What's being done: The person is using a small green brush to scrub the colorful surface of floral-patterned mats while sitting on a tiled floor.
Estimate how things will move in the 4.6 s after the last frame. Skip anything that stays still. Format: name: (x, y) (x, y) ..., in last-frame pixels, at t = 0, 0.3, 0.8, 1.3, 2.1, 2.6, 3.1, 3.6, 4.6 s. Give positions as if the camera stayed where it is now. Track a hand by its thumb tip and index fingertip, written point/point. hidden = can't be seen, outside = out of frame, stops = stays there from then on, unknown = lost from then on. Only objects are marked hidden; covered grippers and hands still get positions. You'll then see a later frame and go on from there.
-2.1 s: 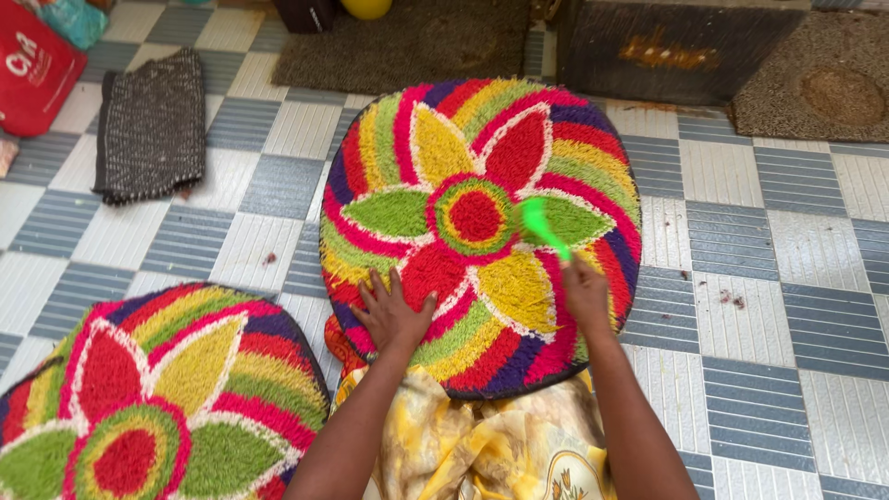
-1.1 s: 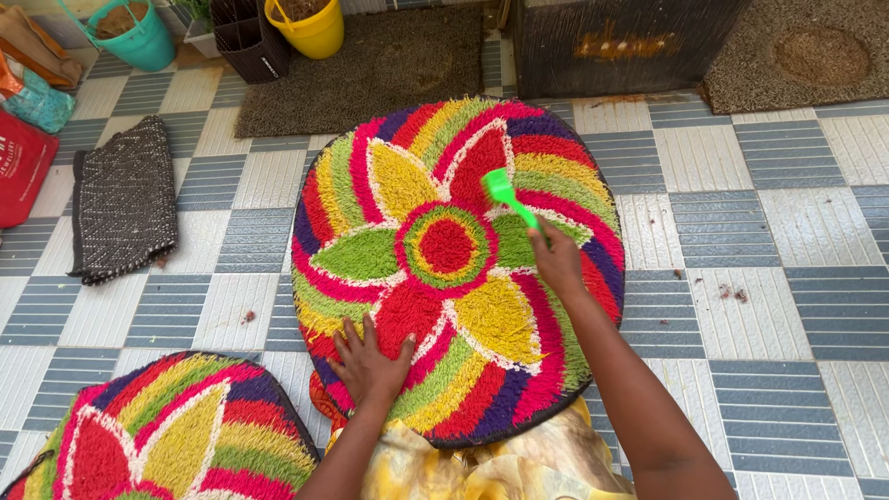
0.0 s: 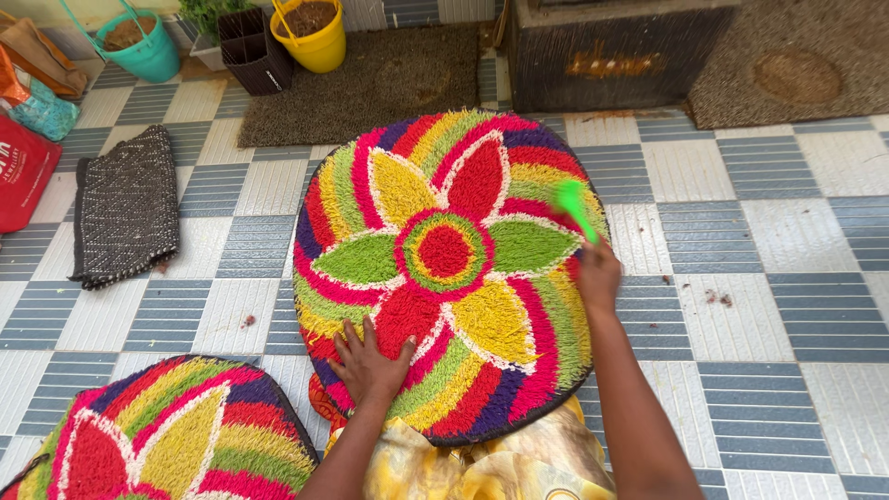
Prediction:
small green scrub brush: (579, 215) (558, 252) (600, 279) (599, 331) (572, 378) (555, 368) (518, 373) (519, 348) (536, 313)
right hand: (585, 242)/(586, 237) (571, 286)/(576, 273) (614, 315)/(618, 304) (622, 372)/(624, 359) (611, 441)/(610, 417) (590, 423)/(591, 402) (556, 413)/(555, 391) (549, 383)/(549, 371) (553, 344)/(563, 330)

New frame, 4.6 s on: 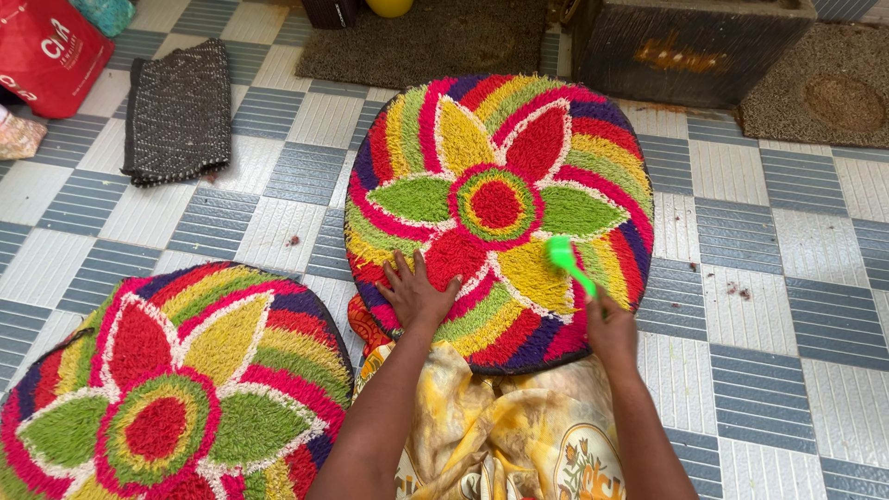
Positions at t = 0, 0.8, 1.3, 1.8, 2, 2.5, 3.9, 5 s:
small green scrub brush: (574, 271) (484, 240) (458, 232) (457, 216) (481, 184) (481, 155) (627, 254) (446, 275)
left hand: (460, 280)/(414, 250) (461, 281)/(415, 251) (462, 279)/(414, 250) (463, 277)/(416, 249) (462, 276)/(415, 249) (461, 276)/(414, 248) (453, 279)/(413, 253) (426, 302)/(425, 296)
right hand: (587, 300)/(596, 290) (506, 265)/(510, 253) (485, 254)/(486, 244) (480, 235)/(482, 231) (497, 214)/(501, 205) (494, 179)/(497, 176) (621, 285)/(634, 266) (542, 303)/(572, 277)

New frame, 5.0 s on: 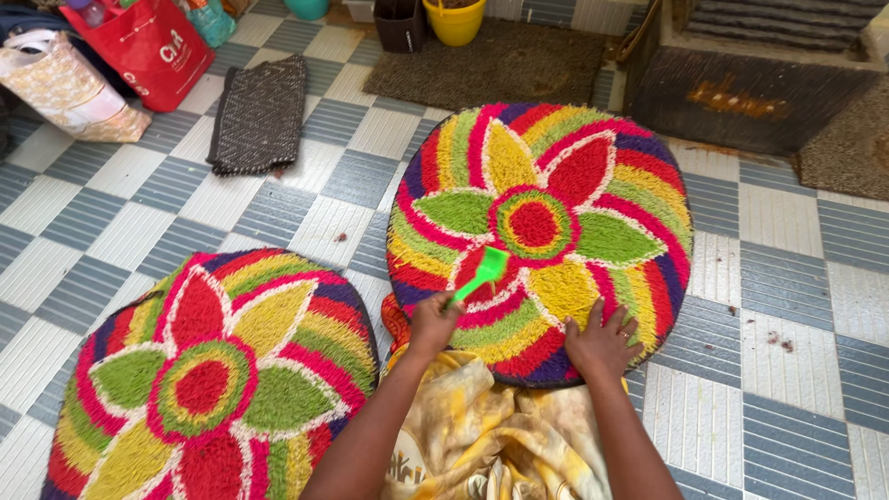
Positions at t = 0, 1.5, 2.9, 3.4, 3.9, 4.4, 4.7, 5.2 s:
small green scrub brush: (478, 279) (427, 316) (407, 240) (401, 213) (408, 187) (455, 173) (429, 163) (438, 136)
left hand: (456, 302)/(456, 296) (411, 341)/(412, 339) (398, 260)/(399, 261) (405, 235)/(405, 236) (405, 212)/(404, 210) (444, 195)/(440, 192) (431, 183)/(429, 183) (439, 157)/(434, 155)
right hand: (569, 319)/(603, 297) (575, 318)/(607, 298) (569, 294)/(605, 276) (572, 274)/(605, 255) stops

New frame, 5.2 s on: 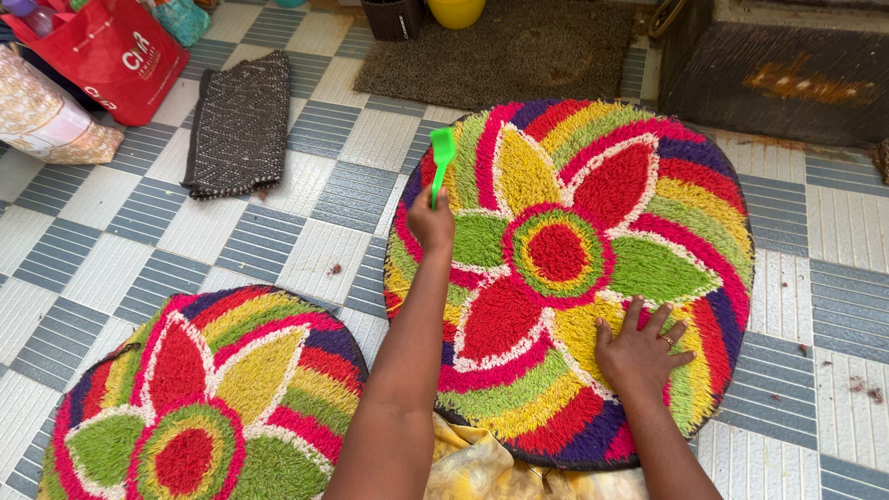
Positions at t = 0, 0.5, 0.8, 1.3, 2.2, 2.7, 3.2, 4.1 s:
small green scrub brush: (440, 164) (452, 139) (430, 171) (418, 177) (390, 278) (353, 328) (371, 341) (391, 379)
left hand: (442, 188)/(436, 185) (451, 165)/(447, 162) (430, 189)/(423, 187) (414, 201)/(413, 202) (376, 304)/(382, 306) (354, 349)/(356, 348) (370, 371)/(368, 365) (382, 405)/(376, 392)
right hand: (601, 321)/(642, 297) (602, 320)/(642, 297) (601, 321)/(641, 298) (603, 322)/(644, 297) (596, 373)/(627, 338) (597, 383)/(628, 348) stops

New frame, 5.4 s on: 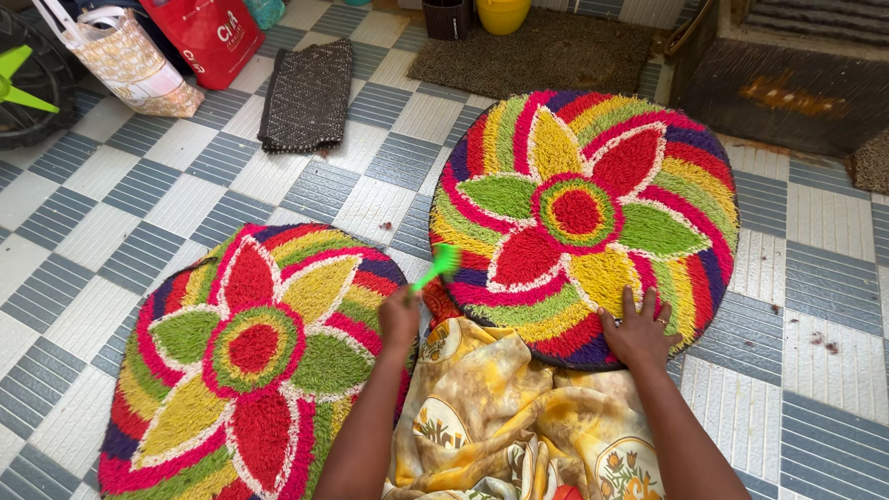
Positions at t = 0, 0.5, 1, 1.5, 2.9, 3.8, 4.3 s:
small green scrub brush: (432, 272) (428, 264) (439, 247) (424, 225) (430, 193) (472, 256) (429, 266)
left hand: (417, 289)/(418, 291) (418, 283)/(415, 283) (430, 265)/(424, 262) (426, 244)/(422, 242) (432, 207)/(425, 206) (461, 274)/(454, 267) (424, 286)/(420, 280)

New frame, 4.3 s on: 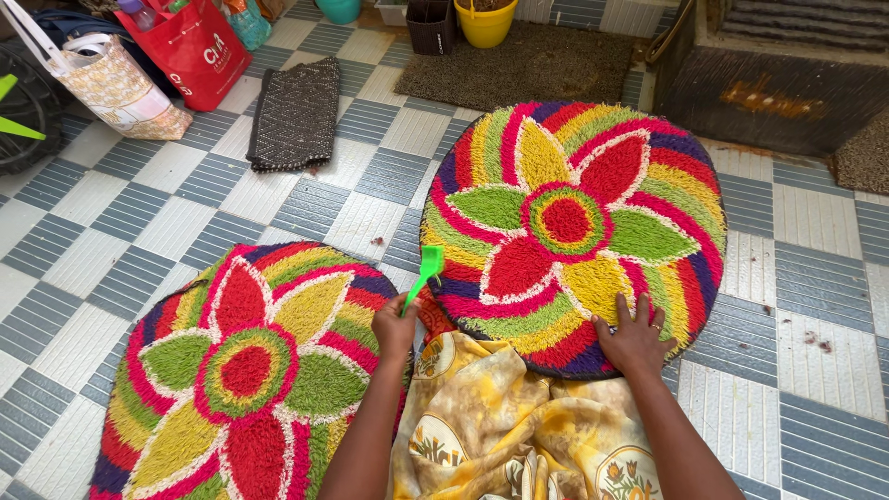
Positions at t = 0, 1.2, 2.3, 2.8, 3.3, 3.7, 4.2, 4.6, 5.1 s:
small green scrub brush: (422, 278) (501, 281) (467, 190) (474, 169) (478, 153) (467, 159) (541, 250) (545, 265) (628, 307)
left hand: (418, 297)/(414, 292) (481, 300)/(478, 290) (463, 211)/(459, 204) (467, 191)/(463, 186) (468, 170)/(463, 164) (463, 186)/(468, 189) (547, 273)/(541, 264) (553, 292)/(552, 280) (479, 283)/(451, 265)
right hand: (595, 319)/(622, 294) (595, 319)/(623, 295) (594, 319)/(622, 295) (594, 319)/(622, 295) (594, 319)/(621, 295) (593, 305)/(615, 288) (548, 292)/(541, 282) (561, 298)/(549, 303) (658, 341)/(652, 352)

